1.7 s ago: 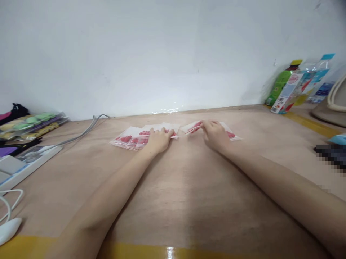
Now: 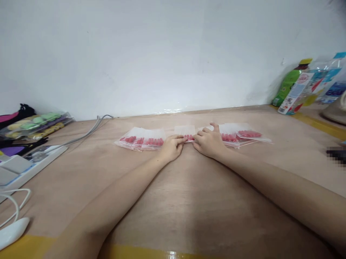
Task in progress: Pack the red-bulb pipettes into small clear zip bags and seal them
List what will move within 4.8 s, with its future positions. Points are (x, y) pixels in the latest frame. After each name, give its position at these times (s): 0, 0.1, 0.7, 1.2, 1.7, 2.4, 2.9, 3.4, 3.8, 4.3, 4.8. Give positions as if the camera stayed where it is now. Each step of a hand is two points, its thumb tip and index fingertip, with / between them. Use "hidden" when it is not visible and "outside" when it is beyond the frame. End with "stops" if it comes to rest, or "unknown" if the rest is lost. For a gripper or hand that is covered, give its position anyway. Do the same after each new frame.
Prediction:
clear zip bag of red-bulb pipettes: (185, 135) (185, 135) (186, 136) (184, 134) (187, 136) (202, 134) (229, 133) (234, 133) stops
clear zip bag of red-bulb pipettes: (155, 139) (155, 139) (155, 139) (155, 139) (155, 139) (159, 140) (173, 139) (185, 137) stops
left hand: (183, 142)/(189, 140) (182, 142)/(188, 140) (184, 143)/(187, 142) (191, 142)/(191, 143) (181, 143)/(180, 144) (174, 148)/(169, 135) (184, 151)/(179, 140) (184, 148)/(187, 139) (189, 146)/(191, 142) (193, 143)/(192, 144) (194, 143)/(193, 144)
right hand: (195, 141)/(195, 140) (195, 140)/(195, 141) (197, 140)/(197, 144) (194, 141)/(194, 143) (200, 139)/(200, 143) (216, 134)/(208, 131) (232, 139)/(235, 133) (196, 141)/(198, 144) (202, 138)/(200, 143) stops

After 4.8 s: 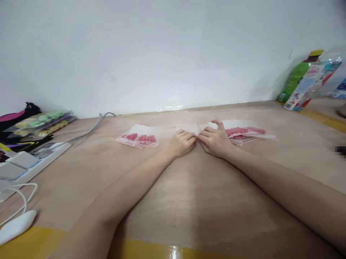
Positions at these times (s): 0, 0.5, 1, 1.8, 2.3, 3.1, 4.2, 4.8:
clear zip bag of red-bulb pipettes: (188, 132) (189, 133) (189, 134) (231, 120) (251, 128) stops
clear zip bag of red-bulb pipettes: (147, 136) (147, 136) (147, 136) (150, 135) (186, 136) stops
left hand: (195, 140)/(194, 141) (189, 140)/(188, 141) (179, 139)/(176, 142) (160, 140)/(154, 140) (191, 147)/(186, 134) (186, 147)/(189, 138) (196, 143)/(195, 143) (192, 142)/(191, 143)
right hand: (200, 136)/(199, 140) (203, 137)/(202, 140) (205, 136)/(204, 141) (241, 115)/(240, 116) (243, 136)/(248, 132) (198, 140)/(195, 140) (199, 138)/(200, 142) (202, 139)/(202, 142)

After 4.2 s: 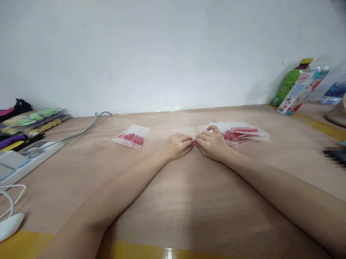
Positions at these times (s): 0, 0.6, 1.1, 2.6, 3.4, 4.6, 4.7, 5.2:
clear zip bag of red-bulb pipettes: (184, 135) (186, 136) (185, 136) (194, 131) (221, 129) (225, 127) stops
clear zip bag of red-bulb pipettes: (136, 137) (136, 137) (136, 137) (140, 133) (178, 137) (183, 136) stops
left hand: (193, 144)/(192, 144) (189, 143)/(188, 144) (181, 144)/(181, 144) (158, 131)/(154, 131) (180, 139)/(176, 135) (185, 150)/(188, 140) (185, 150)/(187, 140) (188, 146)/(190, 141)
right hand: (196, 140)/(198, 143) (199, 140)/(199, 143) (198, 140)/(198, 143) (207, 129)/(202, 129) (210, 138)/(209, 137) (196, 141)/(196, 144) (197, 140)/(197, 144) (198, 139)/(198, 144)

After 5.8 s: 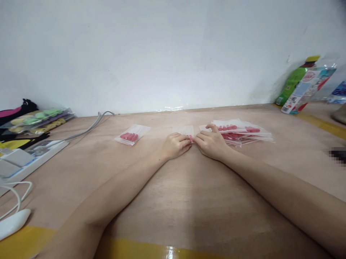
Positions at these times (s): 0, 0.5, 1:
left hand: (192, 144)/(191, 144) (191, 142)/(189, 145) (174, 143)/(171, 145)

